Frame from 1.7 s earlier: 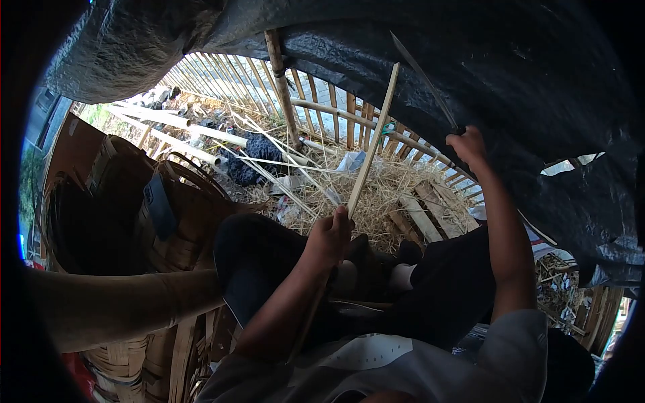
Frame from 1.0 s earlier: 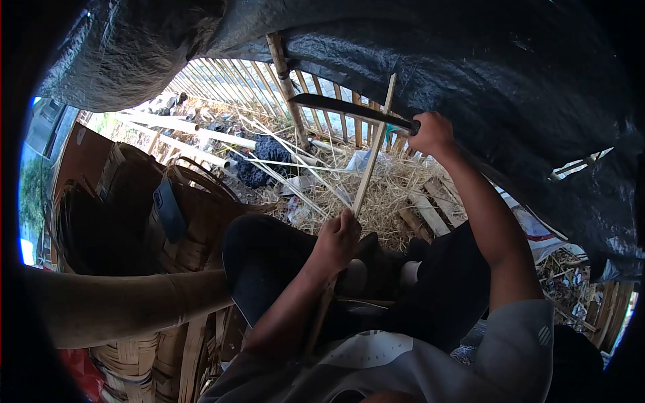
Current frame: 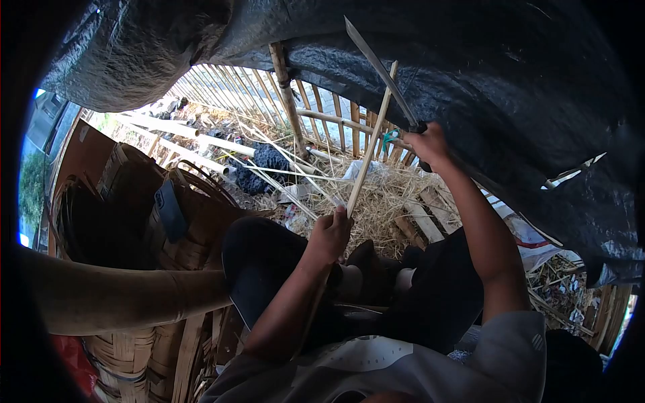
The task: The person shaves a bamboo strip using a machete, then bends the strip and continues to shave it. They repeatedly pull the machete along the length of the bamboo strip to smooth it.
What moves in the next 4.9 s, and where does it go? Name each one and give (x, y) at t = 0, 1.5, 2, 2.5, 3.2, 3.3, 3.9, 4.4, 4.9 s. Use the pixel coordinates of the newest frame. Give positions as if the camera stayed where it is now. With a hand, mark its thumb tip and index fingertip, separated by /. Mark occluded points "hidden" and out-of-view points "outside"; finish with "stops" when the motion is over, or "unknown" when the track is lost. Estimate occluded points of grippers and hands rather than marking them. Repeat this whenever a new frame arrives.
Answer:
long thin bamboo strip: (352, 205) (359, 216) (354, 224) (356, 214) (365, 205) (365, 207) (359, 211) (353, 207) (352, 209)
black-handled machete: (393, 89) (363, 156) (351, 157) (349, 150) (353, 159) (351, 179) (340, 169) (342, 162) (340, 158)
left hand: (343, 205)/(352, 229) (357, 226)/(354, 249) (345, 233)/(349, 259) (348, 221)/(353, 244) (361, 209)/(367, 230) (361, 210)/(366, 232) (352, 215)/(356, 236) (347, 213)/(353, 232) (345, 212)/(352, 235)
right hand: (407, 137)/(419, 134) (414, 161)/(415, 156) (402, 166)/(408, 163) (400, 167)/(407, 164) (407, 169)/(414, 167) (402, 176)/(407, 173) (393, 169)/(395, 162) stops

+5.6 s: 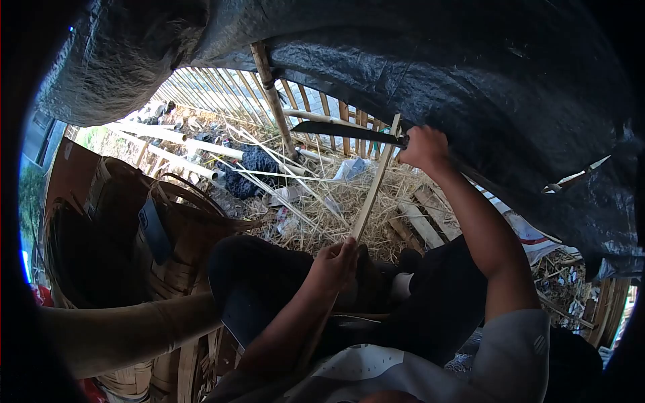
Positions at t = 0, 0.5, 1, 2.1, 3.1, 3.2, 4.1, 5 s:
long thin bamboo strip: (358, 231) (346, 226) (337, 224) (342, 231) (355, 226) (356, 225) (354, 241) (351, 235)
black-handled machete: (361, 134) (345, 149) (386, 91) (351, 131) (367, 120) (368, 119) (380, 120) (373, 125)
left hand: (351, 235)/(356, 257) (340, 230)/(346, 253) (330, 229)/(339, 254) (332, 237)/(342, 253) (346, 231)/(358, 257) (348, 231)/(360, 255) (347, 244)/(352, 265) (340, 237)/(342, 261)
right hand: (410, 150)/(414, 144) (401, 156)/(402, 150) (413, 142)/(421, 138) (398, 154)/(401, 143) (396, 153)/(403, 152) (392, 151)/(404, 154) (399, 134)/(416, 158) (388, 137)/(410, 160)

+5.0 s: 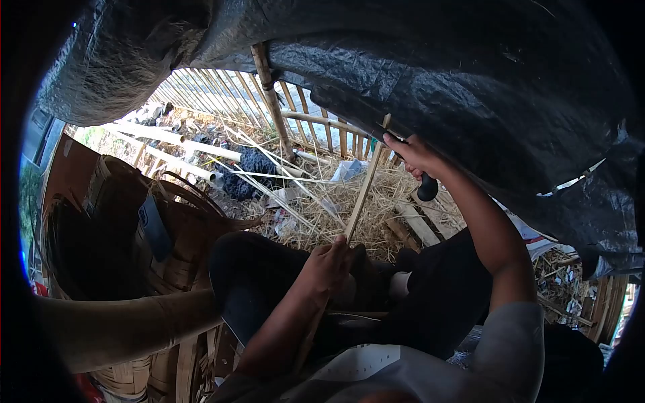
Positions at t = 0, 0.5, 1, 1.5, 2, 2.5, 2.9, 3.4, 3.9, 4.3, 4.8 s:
long thin bamboo strip: (350, 231) (350, 226) (346, 222) (346, 224) (342, 227) (344, 228) (352, 228) (345, 223) (348, 227) (344, 227) (337, 227)
black-handled machete: (371, 125) (351, 139) (335, 152) (346, 145) (343, 134) (336, 151) (368, 120) (361, 121) (370, 121) (357, 129) (333, 155)
right hand: (385, 136)/(407, 159) (377, 153)/(398, 170) (362, 161)/(385, 182) (372, 161)/(398, 185) (371, 152)/(382, 164) (368, 162)/(390, 182) (389, 134)/(406, 157) (384, 133)/(391, 153) (388, 130)/(408, 157) (380, 149)/(395, 174) (362, 166)/(383, 191)

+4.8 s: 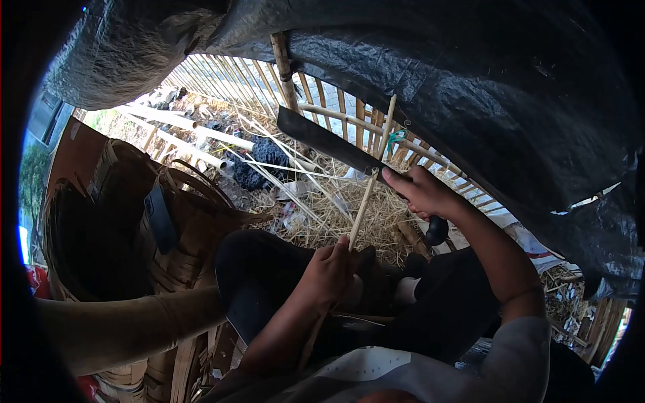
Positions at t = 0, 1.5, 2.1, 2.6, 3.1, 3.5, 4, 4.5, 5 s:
long thin bamboo strip: (354, 233) (357, 237) (362, 230) (366, 230) (364, 227) (363, 225) (374, 223) (374, 230) (381, 229)
black-handled machete: (355, 157) (351, 177) (359, 170) (361, 174) (358, 171) (357, 179) (368, 171) (378, 172) (404, 146)
left hand: (342, 239)/(348, 261) (347, 236)/(352, 258) (352, 238)/(359, 253) (356, 234)/(364, 258) (358, 235)/(359, 261) (356, 229)/(357, 257) (364, 226)/(372, 251) (369, 234)/(377, 251) (373, 231)/(372, 261)
right hand: (386, 172)/(404, 199) (376, 192)/(401, 205) (386, 185)/(409, 213) (391, 188)/(411, 222) (387, 192)/(405, 222) (373, 204)/(399, 220) (379, 196)/(403, 214) (382, 213)/(399, 214) (403, 172)/(418, 180)

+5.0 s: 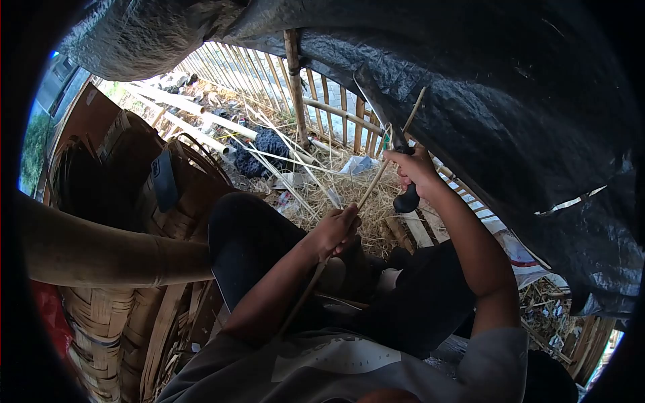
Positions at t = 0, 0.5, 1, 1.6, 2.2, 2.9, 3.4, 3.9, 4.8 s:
long thin bamboo strip: (362, 201) (364, 212) (360, 212) (357, 210) (342, 202) (333, 193) (332, 191) (340, 198) (360, 194)
black-handled machete: (389, 131) (381, 146) (387, 138) (365, 144) (344, 144) (336, 147) (319, 177) (365, 133) (384, 122)
left hand: (355, 202)/(352, 230) (356, 216)/(354, 240) (354, 218)/(353, 242) (352, 212)/(352, 237) (338, 208)/(343, 230) (329, 197)/(335, 216) (324, 190)/(335, 209) (333, 198)/(340, 219) (354, 193)/(357, 215)
right hand: (386, 153)/(399, 163) (388, 170)/(406, 183) (402, 154)/(406, 188) (387, 158)/(397, 193) (354, 168)/(380, 181) (358, 165)/(370, 155) (349, 189)/(362, 187) (382, 156)/(391, 155) (399, 142)/(404, 174)

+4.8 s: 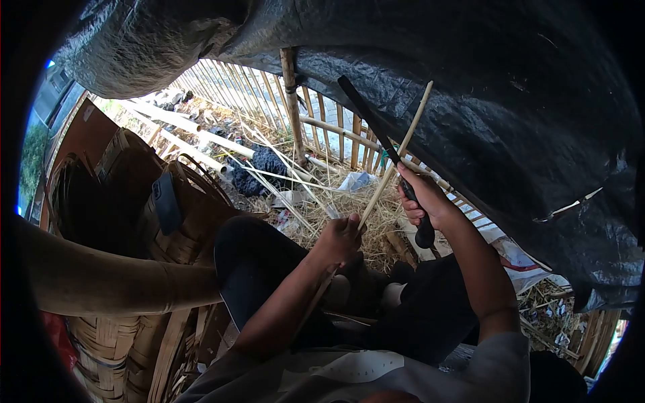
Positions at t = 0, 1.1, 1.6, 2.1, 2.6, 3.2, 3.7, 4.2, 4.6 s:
long thin bamboo strip: (365, 216) (360, 214) (358, 223) (354, 235) (355, 266) (322, 320) (322, 301) (334, 266) (334, 258)
black-handled machete: (386, 144) (416, 108) (389, 152) (388, 143) (393, 147) (357, 145) (366, 145) (365, 169) (371, 166)
left hand: (359, 215)/(362, 236) (352, 214)/(361, 236) (350, 225)/(356, 245) (350, 238)/(349, 260) (345, 269)/(348, 296) (333, 285)/(343, 288) (327, 261)/(339, 283) (327, 267)/(334, 289) (325, 265)/(331, 286)
right hand: (402, 164)/(407, 195) (427, 157)/(433, 160) (385, 174)/(391, 186) (379, 169)/(389, 178) (392, 158)/(399, 174) (367, 152)/(375, 171) (376, 162)/(390, 170) (379, 173)/(397, 186) (384, 179)/(402, 199)

